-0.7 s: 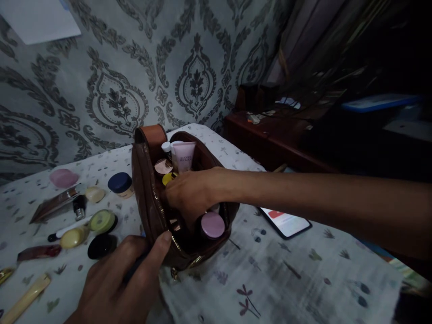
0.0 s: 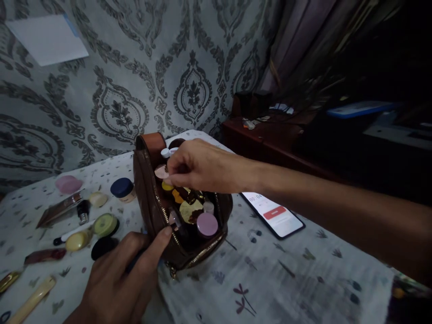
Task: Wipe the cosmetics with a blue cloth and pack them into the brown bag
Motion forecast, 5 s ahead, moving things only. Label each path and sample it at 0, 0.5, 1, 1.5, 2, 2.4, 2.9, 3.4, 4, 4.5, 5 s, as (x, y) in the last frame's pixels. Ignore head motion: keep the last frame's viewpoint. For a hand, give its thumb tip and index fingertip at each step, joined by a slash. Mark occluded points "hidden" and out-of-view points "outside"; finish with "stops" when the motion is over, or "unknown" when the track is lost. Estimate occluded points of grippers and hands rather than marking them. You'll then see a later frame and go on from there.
blue cloth: hidden hidden (138, 279) (61, 268) (93, 257) (94, 276) (107, 283) (95, 296) (85, 303) (81, 313) outside
black round jar: (104, 248) (104, 248) (104, 248) (104, 248) (106, 254) (116, 263) (119, 277) (113, 283) (104, 295) stops
left hand: (143, 254)/(168, 230) (147, 255)/(170, 228) (145, 266)/(150, 236) (42, 250)/(56, 236) (105, 255)/(100, 241) (109, 272)/(109, 251) (111, 267)/(118, 255) (99, 257)/(114, 255) (99, 259)/(105, 257) (103, 258)/(114, 258) (110, 270)/(109, 256)
right hand: (169, 178)/(182, 187) (199, 188)/(222, 215) outside outside (113, 293)/(102, 275) (111, 303)/(108, 258) (108, 309)/(110, 273) outside/(104, 277) (100, 318)/(90, 293) (98, 317)/(86, 295) outside/(89, 297)

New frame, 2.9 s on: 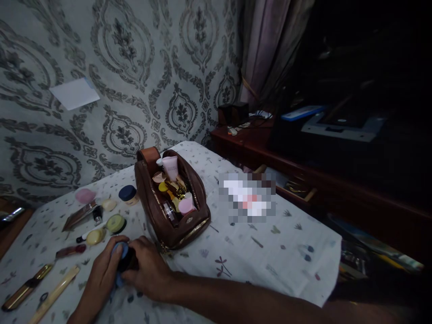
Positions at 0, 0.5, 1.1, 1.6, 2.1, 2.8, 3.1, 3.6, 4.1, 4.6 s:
blue cloth: (120, 258) (112, 266) (105, 270) (103, 277) (105, 283) (106, 280) (104, 283) (96, 286) (107, 243) (137, 210)
black round jar: (128, 258) (124, 260) (118, 268) (119, 267) (119, 267) (127, 251) (121, 250) (106, 246) (129, 229) (154, 181)
left hand: (123, 245)/(127, 241) (114, 236)/(124, 241) (114, 239)/(118, 241) (117, 240)/(124, 243) (122, 245)/(121, 240) (112, 253)/(119, 238) (112, 247)/(119, 238) (89, 236)/(102, 233) (92, 228)/(116, 219) (141, 216)/(156, 202)
right hand: (122, 278)/(122, 254) (113, 285)/(118, 251) (116, 281)/(109, 261) (115, 278)/(107, 259) (112, 285)/(108, 261) (117, 267)/(118, 241) (115, 270)/(116, 240) (91, 268)/(98, 238) (124, 245)/(119, 224) (150, 190)/(153, 177)

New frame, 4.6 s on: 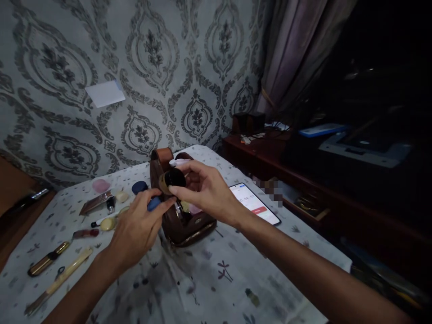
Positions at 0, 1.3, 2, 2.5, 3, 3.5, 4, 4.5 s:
blue cloth: (154, 204) (151, 210) (152, 210) (150, 210) (150, 212) (152, 214) stops
small gold cosmetic tube: hidden hidden hidden hidden hidden (172, 185) (171, 173) (171, 173)
left hand: (158, 210)/(171, 200) (155, 215)/(171, 201) (156, 215)/(170, 201) (154, 217)/(169, 201) (153, 217)/(168, 201) (155, 219)/(170, 202) (152, 222)/(169, 202) (152, 221)/(169, 204)

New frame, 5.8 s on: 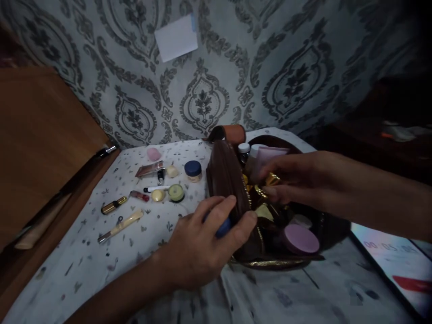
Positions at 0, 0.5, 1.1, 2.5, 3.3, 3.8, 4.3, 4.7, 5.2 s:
blue cloth: (220, 225) (219, 224) (221, 226) (220, 228) (222, 228) (221, 228) (215, 243) (193, 237) (134, 184)
small gold cosmetic tube: (267, 184) (272, 186) (273, 185) (272, 227) (273, 238) (277, 240) (277, 240) hidden hidden
brown zippered cosmetic bag: (270, 204) (272, 205) (270, 204) (254, 201) (252, 198) (261, 202) (257, 203) stops
left hand: (225, 231)/(249, 213) (224, 232)/(249, 213) (221, 231)/(251, 214) (212, 226)/(256, 219) (215, 226)/(260, 219) (223, 234)/(248, 217) (214, 241)/(225, 223) (189, 243)/(193, 238) (132, 188)/(140, 178)
right hand: (257, 190)/(258, 190) (263, 190)/(260, 191) (269, 183)/(271, 179) (287, 234)/(284, 245) (278, 235)/(278, 246) unknown

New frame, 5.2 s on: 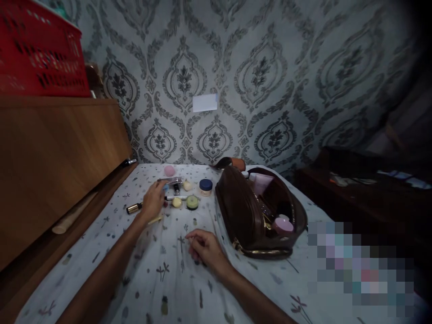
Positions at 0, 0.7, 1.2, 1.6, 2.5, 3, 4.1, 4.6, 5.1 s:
blue cloth: (164, 188) (156, 203) (159, 204) (190, 232) (187, 236) (193, 238) (199, 244) (189, 236) (184, 233)
red lip gloss tube: (161, 202) (162, 204) (165, 202) (202, 219) (199, 234) (204, 229) (206, 227) (200, 235) (197, 233)
left hand: (163, 191)/(169, 184) (156, 206)/(161, 202) (165, 209)/(164, 207) (200, 224)/(200, 221) (190, 226)/(193, 221) (199, 237)/(204, 236) (206, 246)/(208, 243) (195, 229)/(197, 227) (189, 223)/(189, 220)
right hand: (186, 238)/(185, 241) (188, 247)/(185, 246) (187, 245)/(185, 244) (206, 225)/(196, 223) (197, 229)/(194, 237) (204, 224)/(200, 232) (207, 225)/(206, 219) (201, 229)/(196, 224) (196, 236)/(193, 226)

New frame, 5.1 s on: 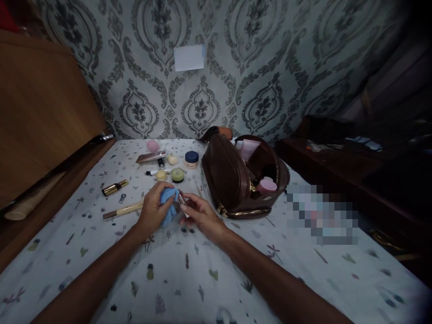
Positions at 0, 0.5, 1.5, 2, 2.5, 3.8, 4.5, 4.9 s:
blue cloth: (169, 203) (169, 204) (174, 204) (177, 208) (180, 210) (179, 211) (166, 206) (170, 211)
red lip gloss tube: (182, 202) (182, 203) (186, 203) (188, 201) (187, 197) (189, 198) (188, 195) (193, 192)
left hand: (173, 193)/(173, 190) (175, 195)/(176, 191) (180, 201)/(183, 196) (183, 206)/(187, 201) (184, 208)/(189, 204) (186, 208)/(188, 204) (177, 193)/(175, 195) (182, 192)/(182, 202)
right hand: (181, 205)/(178, 196) (183, 203)/(178, 199) (187, 197)/(185, 209) (188, 195)/(183, 197) (186, 198)/(182, 201) (189, 196)/(184, 197) (187, 198)/(186, 193) (190, 196)/(194, 193)

